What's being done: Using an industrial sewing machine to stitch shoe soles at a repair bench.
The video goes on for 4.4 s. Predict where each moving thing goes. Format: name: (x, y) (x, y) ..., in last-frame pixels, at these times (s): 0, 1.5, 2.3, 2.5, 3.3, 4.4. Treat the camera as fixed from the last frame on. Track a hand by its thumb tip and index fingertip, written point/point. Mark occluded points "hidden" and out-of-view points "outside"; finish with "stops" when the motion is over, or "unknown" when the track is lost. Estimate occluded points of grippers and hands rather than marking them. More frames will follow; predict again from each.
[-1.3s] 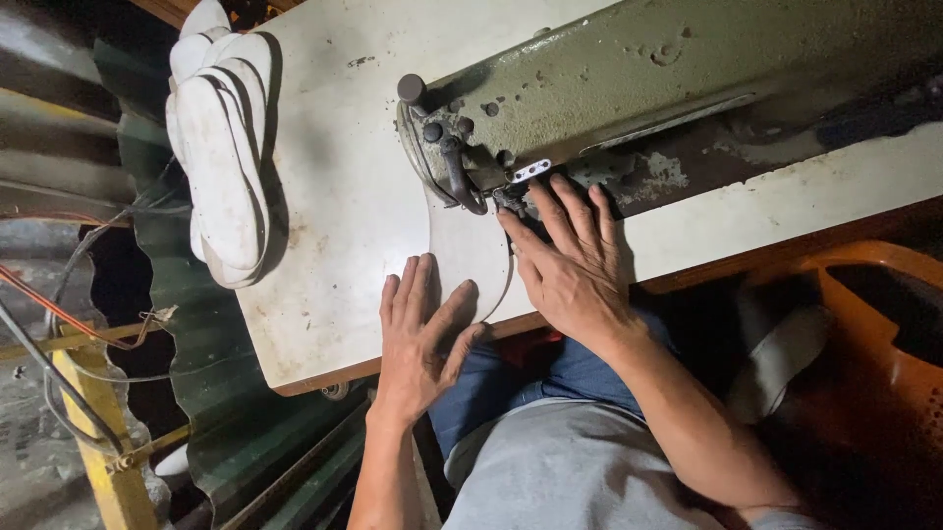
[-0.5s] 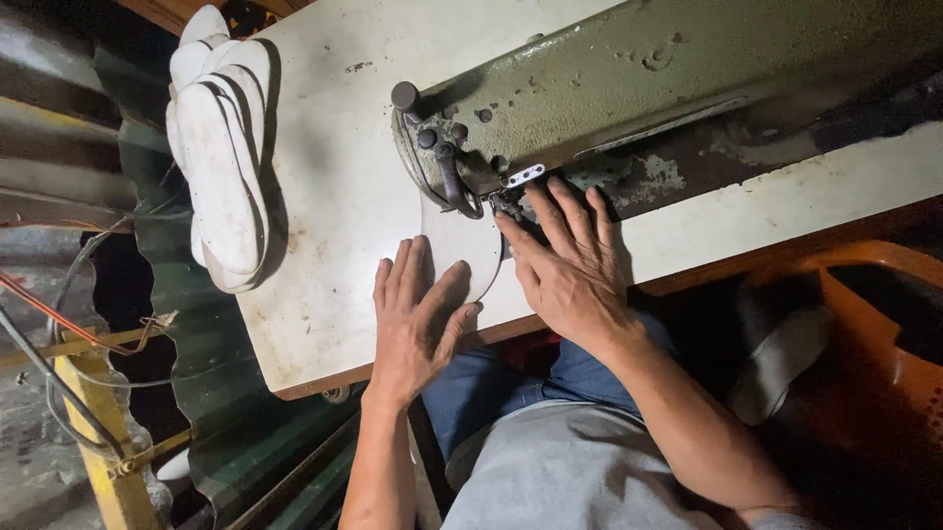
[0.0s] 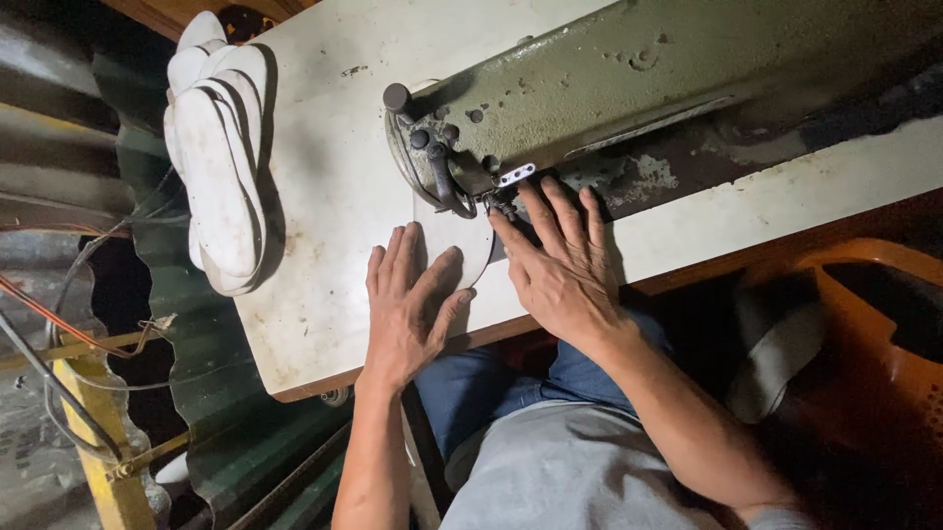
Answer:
white shoe insole: (442, 206) (412, 183) (404, 180) (400, 178) (388, 199) (440, 267)
left hand: (471, 292)/(456, 250) (467, 271)/(440, 232) (476, 260)/(427, 197) (466, 253)/(427, 194) (454, 248)/(416, 208) (483, 317)/(457, 278)

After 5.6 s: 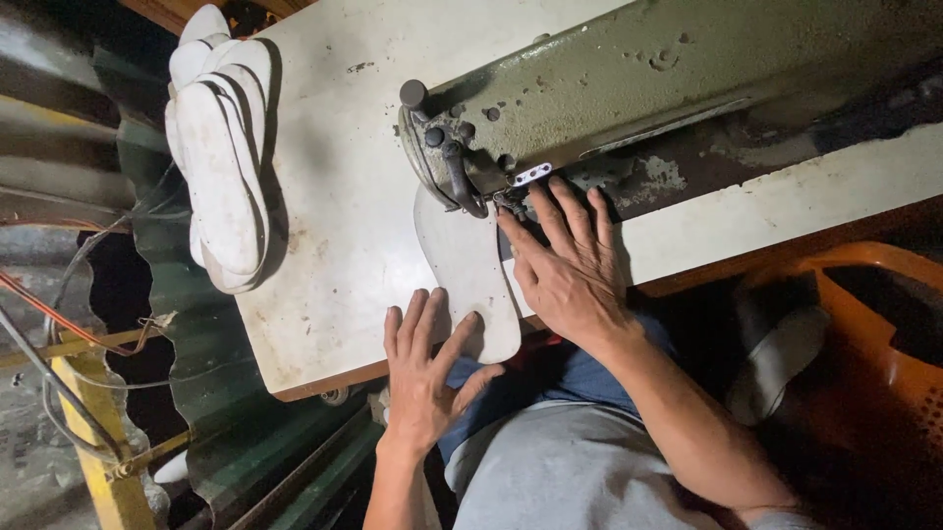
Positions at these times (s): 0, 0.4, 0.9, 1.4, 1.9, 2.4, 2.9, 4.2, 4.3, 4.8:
white shoe insole: (469, 268) (475, 263) (471, 252) (468, 242) (462, 229) (456, 211) (449, 183) (439, 147) (438, 146) (423, 135)
left hand: (502, 368)/(476, 315) (513, 357)/(483, 308) (511, 339)/(481, 295) (518, 327)/(484, 281) (507, 312)/(477, 268) (492, 300)/(469, 255) (483, 285)/(463, 241) (470, 252)/(448, 212) (469, 250)/(448, 210) (468, 238)/(443, 204)

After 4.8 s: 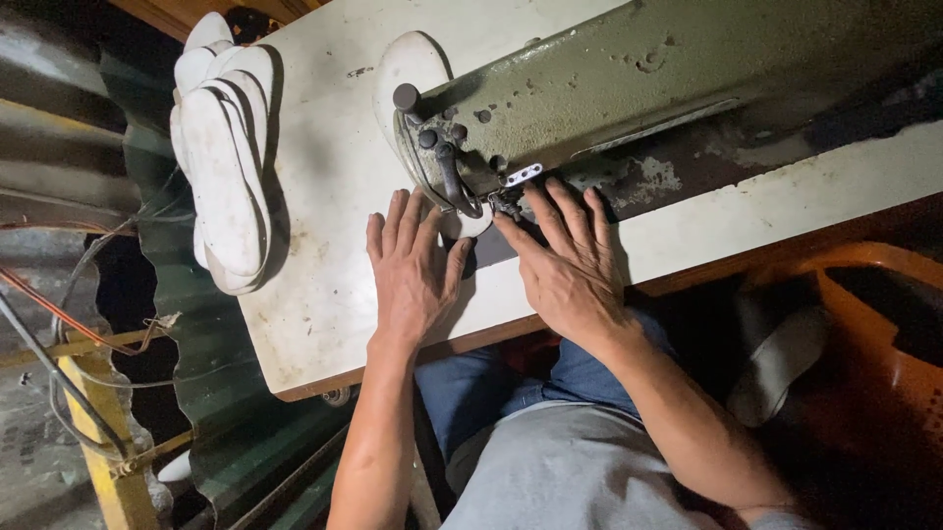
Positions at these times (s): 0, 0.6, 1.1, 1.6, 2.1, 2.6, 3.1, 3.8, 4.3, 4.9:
white shoe insole: (424, 140) (401, 158) (393, 227) (400, 263) (450, 281) (488, 280) (487, 274) (479, 259) (476, 249) (471, 236)
left hand: (469, 241)/(444, 208) (467, 241)/(447, 215) (476, 275)/(464, 235) (472, 282)/(464, 241) (453, 329)/(417, 288) (470, 371)/(449, 330) (501, 382)/(464, 331) (480, 359)/(460, 327) (476, 353)/(458, 325) (475, 339)/(452, 316)

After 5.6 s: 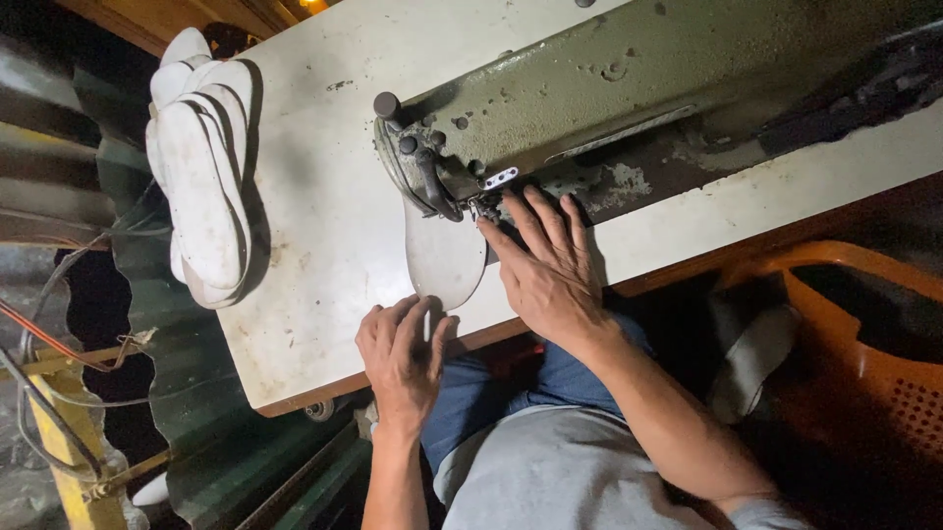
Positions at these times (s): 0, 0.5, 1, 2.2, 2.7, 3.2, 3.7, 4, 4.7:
white shoe insole: (443, 228) (437, 220) (427, 200) (396, 184) (389, 180) (379, 188) (372, 210) (343, 279) (375, 278)
left hand: (450, 322)/(427, 300) (440, 309)/(423, 287) (444, 295)/(427, 278) (445, 276)/(446, 264) (437, 257)/(417, 216) (443, 250)/(422, 217) (444, 252)/(414, 219) (403, 291)/(387, 275) (401, 309)/(371, 279)
right hand: (505, 255)/(479, 222) (504, 258)/(481, 228) (507, 255)/(486, 226) (503, 251)/(479, 221) (505, 250)/(480, 221) (504, 248)/(479, 221) (505, 249)/(479, 220) (465, 279)/(443, 250) (479, 267)/(454, 229)

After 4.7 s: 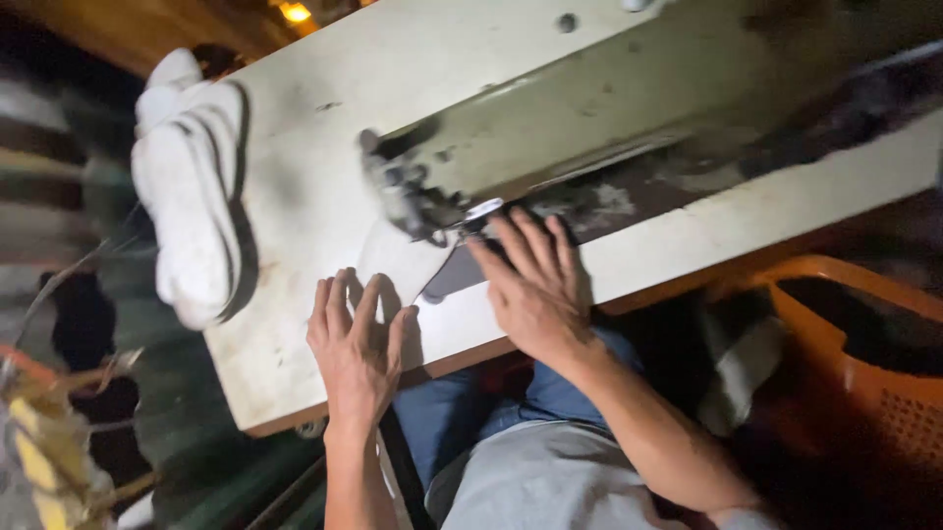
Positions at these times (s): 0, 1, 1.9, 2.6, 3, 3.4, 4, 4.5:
white shoe insole: (386, 283) (459, 285) (457, 267) (453, 253) (447, 243) (440, 225) (434, 193) (430, 173)
left hand: (409, 315)/(382, 283) (501, 382)/(466, 326) (493, 360)/(464, 310) (483, 339)/(459, 295) (478, 326)/(456, 284) (467, 313)/(452, 274) (457, 295)/(443, 258) (449, 281)/(437, 241)
right hand: (490, 278)/(469, 238) (515, 267)/(492, 234) (509, 264)/(489, 239) stops

